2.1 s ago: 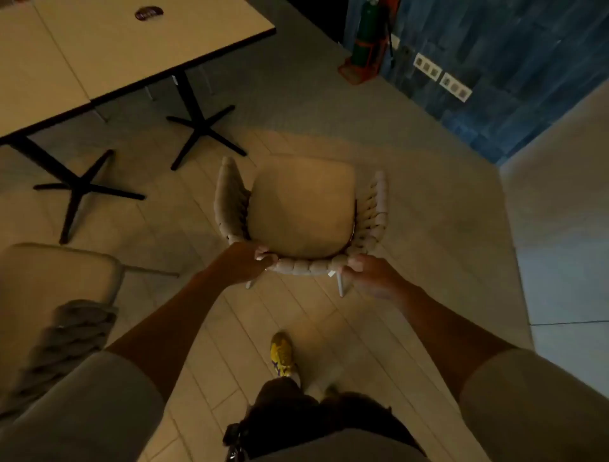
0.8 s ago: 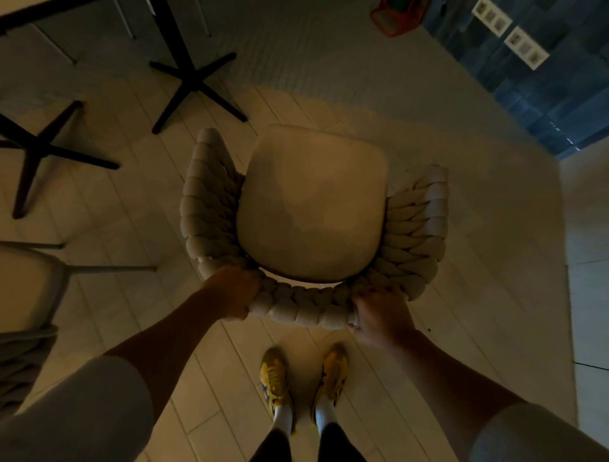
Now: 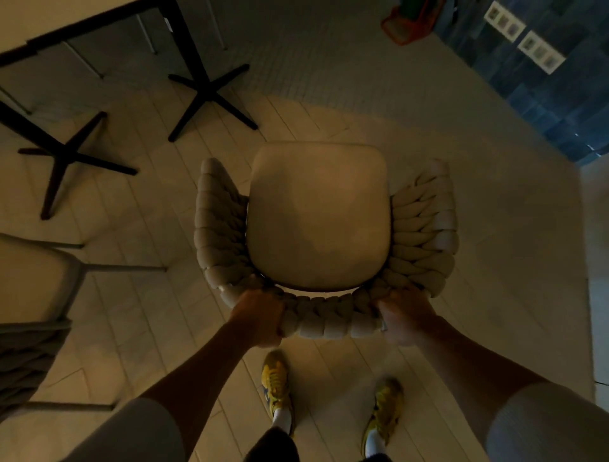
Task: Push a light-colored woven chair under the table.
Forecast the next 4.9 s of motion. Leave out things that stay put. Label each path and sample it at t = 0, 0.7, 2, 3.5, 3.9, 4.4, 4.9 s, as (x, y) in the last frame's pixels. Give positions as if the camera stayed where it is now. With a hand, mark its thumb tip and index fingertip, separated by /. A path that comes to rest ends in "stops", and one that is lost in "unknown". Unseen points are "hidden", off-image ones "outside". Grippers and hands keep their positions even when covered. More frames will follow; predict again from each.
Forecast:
light woven armchair: (322, 236) (328, 238) (355, 224) (330, 193) (312, 176) (287, 155) (271, 136)
left hand: (281, 331)/(279, 319) (284, 334)/(284, 318) (369, 317)/(363, 301) (334, 254)/(323, 274) (320, 233)/(310, 245) (310, 201)/(288, 223) (287, 185)/(265, 206)
right hand: (382, 327)/(376, 311) (385, 327)/(382, 310) (458, 273)/(440, 269) (402, 214)/(413, 223) (383, 198)/(396, 206) (354, 175)/(369, 185) (335, 155)/(348, 162)

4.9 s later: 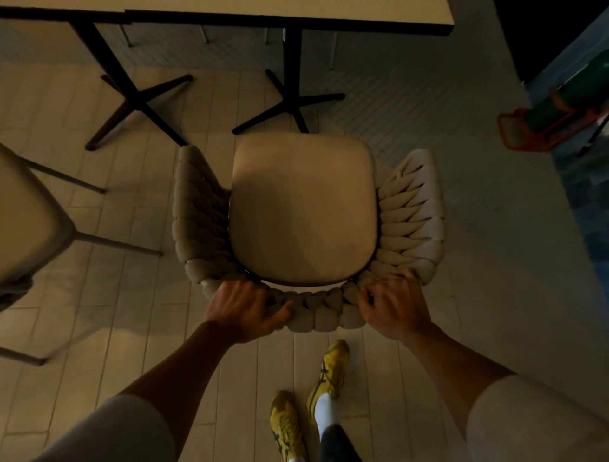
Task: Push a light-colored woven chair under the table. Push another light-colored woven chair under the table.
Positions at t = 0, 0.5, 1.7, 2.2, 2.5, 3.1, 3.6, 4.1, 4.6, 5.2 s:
light woven armchair: (306, 231) (301, 201) (295, 163) (294, 152) (294, 148) (295, 142) (296, 136) (297, 135) (303, 141) (217, 156)
left hand: (291, 301)/(259, 304) (288, 249)/(267, 254) (279, 185)/(253, 202) (280, 165)/(257, 183) (279, 158)/(263, 174) (282, 157)/(254, 173) (284, 144)/(260, 161) (283, 141)/(254, 157) (284, 144)/(263, 166) (219, 168)/(191, 146)
right hand: (365, 289)/(376, 302) (356, 242)/(369, 257) (344, 179)/(354, 193) (344, 166)/(353, 179) (343, 163)/(351, 177) (344, 156)/(354, 168) (345, 146)/(355, 157) (346, 148)/(354, 159) (344, 159)/(349, 171) (246, 174)/(261, 148)

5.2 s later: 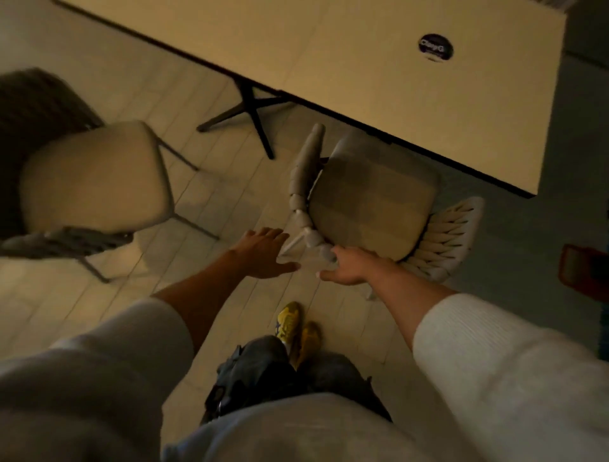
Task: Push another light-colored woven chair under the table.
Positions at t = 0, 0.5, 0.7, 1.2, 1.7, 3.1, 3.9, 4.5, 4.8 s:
light woven armchair: (76, 176) (76, 176) (76, 176) (76, 176) (76, 176) (74, 180) (89, 184) (118, 192) (117, 194)
left hand: (302, 265)/(288, 229) (178, 366)/(152, 321) (107, 408)/(84, 363) outside outside outside outside outside outside
right hand: (316, 273)/(334, 245) (213, 354)/(228, 294) (152, 384)/(179, 324) outside outside outside outside outside outside

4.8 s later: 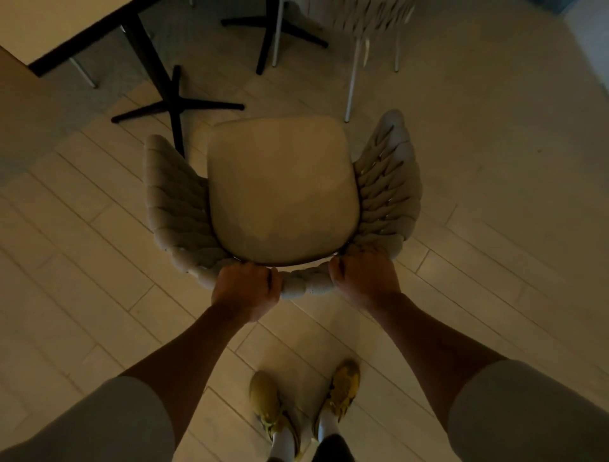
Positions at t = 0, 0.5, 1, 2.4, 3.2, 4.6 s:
light woven armchair: (284, 203) (314, 199) (326, 183) (358, 147) (353, 144) (284, 90)
left hand: (275, 277)/(262, 283) (339, 271)/(335, 255) (384, 228)/(363, 246) (440, 156)/(433, 178) (438, 148)/(429, 175) (333, 93)/(325, 102)
right hand: (339, 260)/(348, 275) (395, 245)/(397, 251) (428, 209)/(437, 220) (461, 124)/(465, 134) (453, 120)/(469, 124) (357, 56)/(372, 59)

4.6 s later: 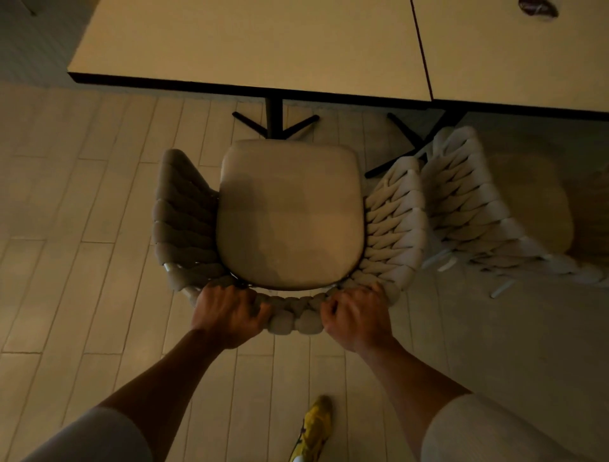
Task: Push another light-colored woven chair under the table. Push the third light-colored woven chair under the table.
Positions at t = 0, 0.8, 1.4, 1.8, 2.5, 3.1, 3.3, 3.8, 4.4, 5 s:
light woven armchair: (290, 233) (297, 194) (308, 187) (311, 173) (311, 173) (311, 173) (311, 173) (311, 173) hidden hidden
left hand: (265, 306)/(257, 301) (282, 241)/(258, 252) (287, 238)/(277, 237) (290, 257)/(283, 216) (197, 282)/(162, 232) outside outside outside outside outside
right hand: (334, 298)/(346, 316) (339, 246)/(347, 259) (344, 230)/(355, 244) (361, 258)/(376, 231) (246, 278)/(280, 203) (6, 173)/(112, 133) (9, 121)/(90, 90) outside outside outside

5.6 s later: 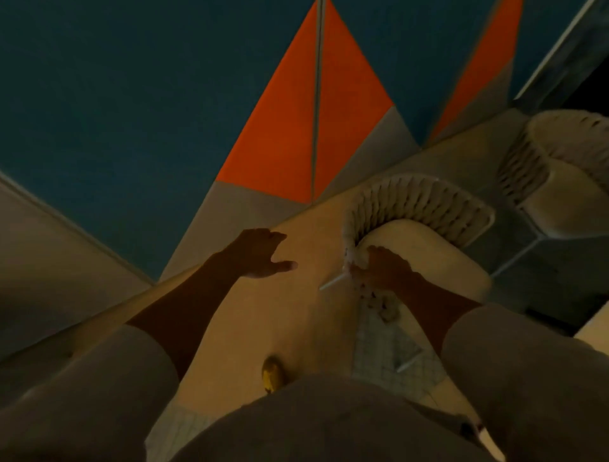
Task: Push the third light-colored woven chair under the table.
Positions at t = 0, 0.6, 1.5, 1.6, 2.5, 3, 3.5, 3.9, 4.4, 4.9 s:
light woven armchair: (419, 246) (419, 246) (419, 246) (419, 246) (408, 242) (404, 244) (407, 245) (413, 249) (424, 258) (434, 265)
left hand: (295, 265)/(284, 232) (318, 141)/(320, 132) (388, 153)/(406, 161) (383, 157)/(400, 167) (392, 186)/(392, 188) (385, 190)/(387, 190) (391, 191)/(392, 189) (398, 194)/(399, 194) (411, 202)/(412, 202) (423, 208)/(423, 209)
right hand: (345, 266)/(368, 251) (352, 172)/(376, 174) (392, 176)/(390, 202) (384, 180)/(379, 201) (373, 199)/(363, 209) (366, 211)/(355, 211) (368, 212)/(357, 211) (375, 215)/(365, 213) (386, 223)/(374, 220) (398, 228)/(385, 227)

